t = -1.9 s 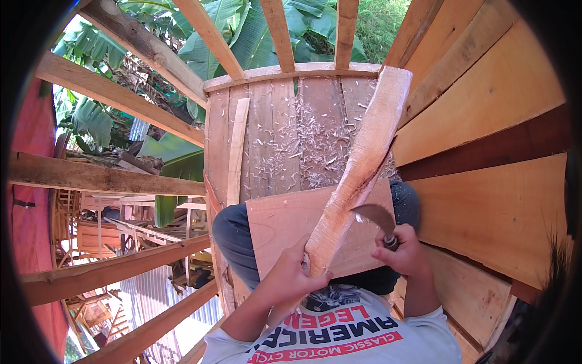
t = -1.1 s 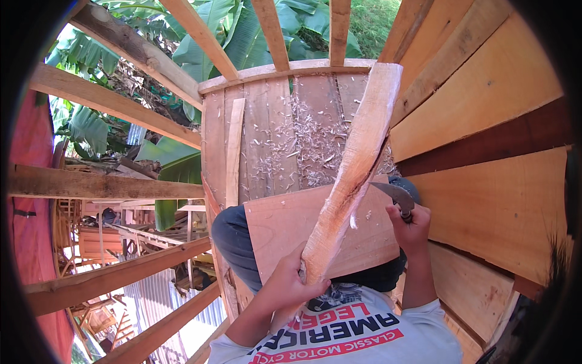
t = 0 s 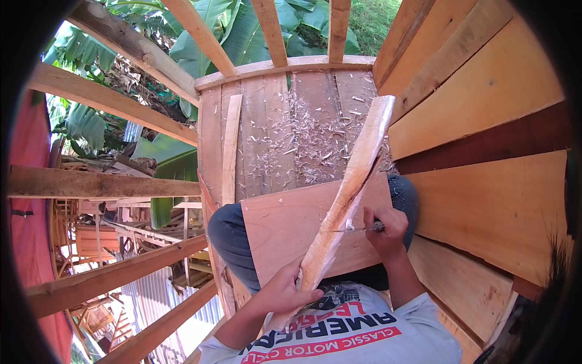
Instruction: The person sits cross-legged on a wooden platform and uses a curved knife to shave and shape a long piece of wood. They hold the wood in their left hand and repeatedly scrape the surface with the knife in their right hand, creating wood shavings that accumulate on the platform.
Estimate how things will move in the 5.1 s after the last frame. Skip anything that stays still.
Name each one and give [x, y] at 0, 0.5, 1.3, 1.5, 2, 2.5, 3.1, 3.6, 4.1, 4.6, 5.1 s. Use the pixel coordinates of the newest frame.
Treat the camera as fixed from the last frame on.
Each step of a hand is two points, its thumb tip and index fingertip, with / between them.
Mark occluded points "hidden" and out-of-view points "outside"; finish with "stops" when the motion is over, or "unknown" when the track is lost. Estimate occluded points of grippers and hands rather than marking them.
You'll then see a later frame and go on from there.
long piece of wood: [338, 215] [352, 208] [339, 197] [344, 209] [344, 196] [341, 199] [338, 194] [321, 193] [333, 191] [320, 192] [337, 193]
curved knife: [360, 228] [348, 244] [335, 233] [351, 227] [339, 241] [350, 225] [338, 226] [384, 202] [339, 217] [388, 203] [346, 218]
left hand: [319, 290]/[312, 250] [321, 287]/[313, 254] [315, 288]/[311, 244] [316, 288]/[315, 246] [317, 285]/[316, 241] [319, 288]/[317, 242] [317, 286]/[315, 242] [313, 272]/[310, 233] [315, 281]/[314, 237] [314, 270]/[307, 230] [317, 281]/[315, 236]
right hand: [364, 212]/[374, 220] [346, 259]/[355, 256] [349, 259]/[350, 252] [352, 244]/[359, 237] [357, 261]/[354, 263] [351, 244]/[360, 238] [357, 254]/[357, 252] [376, 237]/[375, 240] [353, 245]/[356, 239] [375, 238]/[378, 239] [354, 237]/[360, 232]

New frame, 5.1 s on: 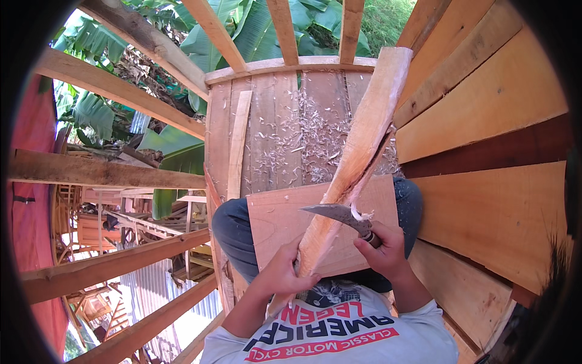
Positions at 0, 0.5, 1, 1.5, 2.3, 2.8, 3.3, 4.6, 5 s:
long piece of wood: [342, 193] [336, 194] [342, 206] [343, 205] [342, 209] [321, 207] [322, 202] [328, 201] [318, 203]
curved knife: [349, 217] [334, 257] [355, 219] [348, 232] [347, 227] [438, 188] [328, 245] [339, 225] [336, 201]
left hand: [318, 280]/[318, 235] [312, 282]/[313, 238] [316, 285]/[316, 246] [308, 287]/[313, 244] [306, 288]/[310, 247] [301, 287]/[302, 252] [305, 284]/[299, 244] [306, 287]/[306, 258] [303, 281]/[299, 264]
right hand: [356, 237]/[363, 233] [351, 264]/[356, 263] [362, 226]/[371, 225] [360, 252]/[365, 250] [353, 252]/[360, 249] [410, 212]/[412, 215] [346, 261]/[347, 248] [357, 242]/[356, 230] [346, 236]/[347, 224]

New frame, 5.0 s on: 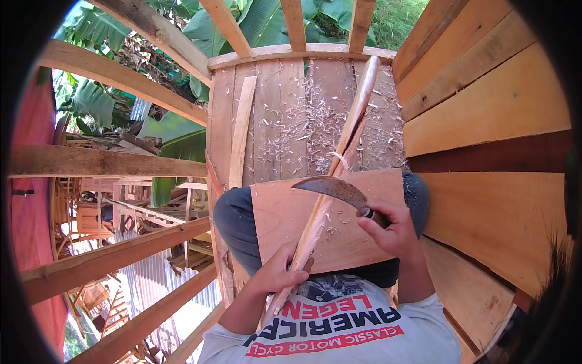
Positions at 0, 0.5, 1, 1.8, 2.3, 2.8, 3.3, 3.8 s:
long piece of wood: [327, 195] [335, 194] [310, 178] [344, 135] [347, 185] [322, 165] [329, 170] [323, 168]
curved knife: [346, 194] [388, 164] [362, 190] [358, 174] [443, 73] [343, 189] [384, 157] [341, 201]
left hand: [310, 276]/[305, 257] [310, 283]/[305, 261] [311, 258]/[303, 228] [337, 238]/[307, 203] [325, 263]/[297, 233] [323, 249]/[293, 223] [326, 253]/[296, 229] [319, 250]/[289, 230]
right hand: [356, 230]/[357, 218] [386, 200]/[384, 201] [358, 221]/[360, 221] [365, 190]/[380, 190] [427, 95]/[431, 118] [343, 200]/[368, 192] [381, 169]/[399, 177] [342, 210]/[375, 196]

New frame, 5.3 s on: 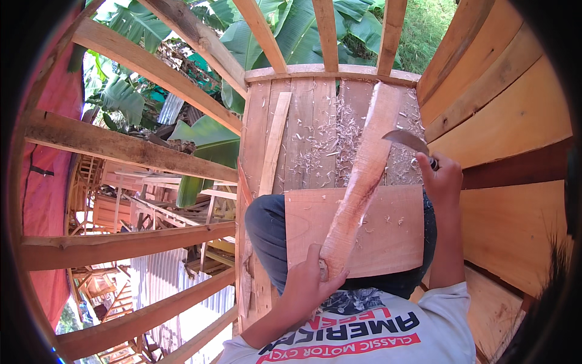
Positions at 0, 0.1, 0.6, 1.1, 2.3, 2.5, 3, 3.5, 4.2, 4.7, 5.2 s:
long piece of wood: [355, 202] [335, 191] [343, 176] [337, 175] [371, 201] [369, 203] [365, 196] [380, 207] [395, 216] [365, 184] [363, 182]
curved knife: [415, 144] [398, 166] [370, 186] [354, 209] [425, 183] [425, 184] [365, 217] [419, 173] [440, 155] [368, 220] [385, 204]
left hand: [344, 272]/[319, 253] [339, 259]/[313, 241] [345, 261]/[315, 237] [340, 250]/[314, 223] [330, 269]/[358, 253] [339, 275]/[354, 266] [347, 272]/[345, 258] [352, 282]/[354, 269] [351, 290]/[356, 274] [340, 259]/[343, 245] [335, 259]/[336, 248]
right hand: [414, 154]/[431, 172] [398, 176]/[418, 187] [381, 178]/[407, 183] [363, 214]/[386, 213] [377, 195]/[390, 213] [378, 195]/[390, 214] [367, 226]/[382, 228] [417, 180]/[419, 197] [433, 170]/[433, 191] [374, 219]/[393, 223] [390, 211]/[402, 218]

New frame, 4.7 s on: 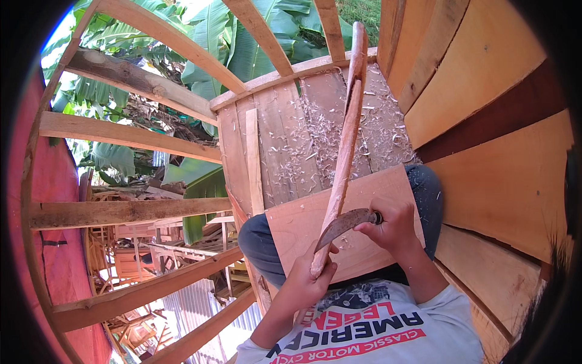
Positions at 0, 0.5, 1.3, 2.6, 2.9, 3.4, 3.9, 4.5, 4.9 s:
long piece of wood: [340, 182] [339, 180] [341, 189] [360, 217] [333, 199] [356, 199] [373, 188] [371, 177] [376, 183]
curved knife: [351, 218] [365, 198] [352, 216] [426, 130] [387, 181] [397, 165] [407, 177] [366, 229] [373, 223]
left hand: [332, 263]/[332, 250] [329, 264]/[327, 253] [321, 270]/[311, 254] [333, 281]/[325, 268] [327, 264]/[313, 250] [347, 260]/[318, 231] [349, 274]/[355, 272] [349, 261]/[345, 260] [355, 271]/[353, 267]
right hand: [354, 217]/[380, 214] [370, 205]/[390, 206] [359, 225]/[380, 217] [423, 140]/[434, 161] [387, 190]/[400, 203] [364, 204]/[363, 202] [368, 219]/[363, 211] [362, 241]/[387, 230] [371, 230]/[406, 210]

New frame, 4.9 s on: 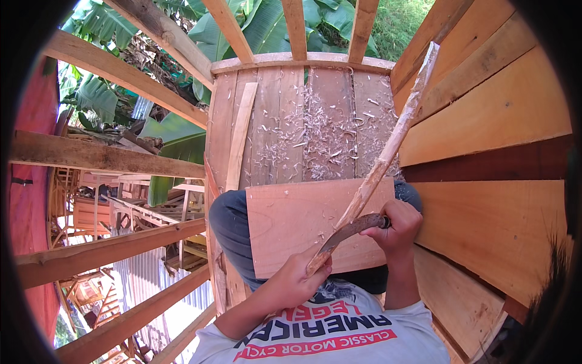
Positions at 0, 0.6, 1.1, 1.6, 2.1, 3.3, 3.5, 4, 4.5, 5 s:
long piece of wood: [367, 187] [358, 187] [328, 180] [314, 211] [316, 220] [318, 223] [317, 228] [321, 225] [320, 225] [323, 219]
curved knife: [356, 226] [356, 218] [409, 148] [311, 219] [309, 239] [346, 203] [354, 209] [323, 237] [361, 215] [324, 246]
left hand: [329, 269]/[327, 264] [322, 272]/[323, 270] [304, 278]/[305, 277] [291, 259]/[290, 269] [292, 267]/[300, 280] [294, 274]/[304, 285] [294, 277]/[303, 287] [298, 276]/[306, 284] [297, 279]/[298, 286] [299, 281]/[297, 281]
right hand: [353, 232]/[389, 221] [350, 225]/[387, 215] [399, 161]/[411, 182] [320, 231]/[334, 235] [318, 248]/[340, 248] [350, 215]/[371, 219] [359, 218]/[377, 225] [328, 245]/[354, 245] [366, 231]/[378, 239] [330, 255]/[354, 253]

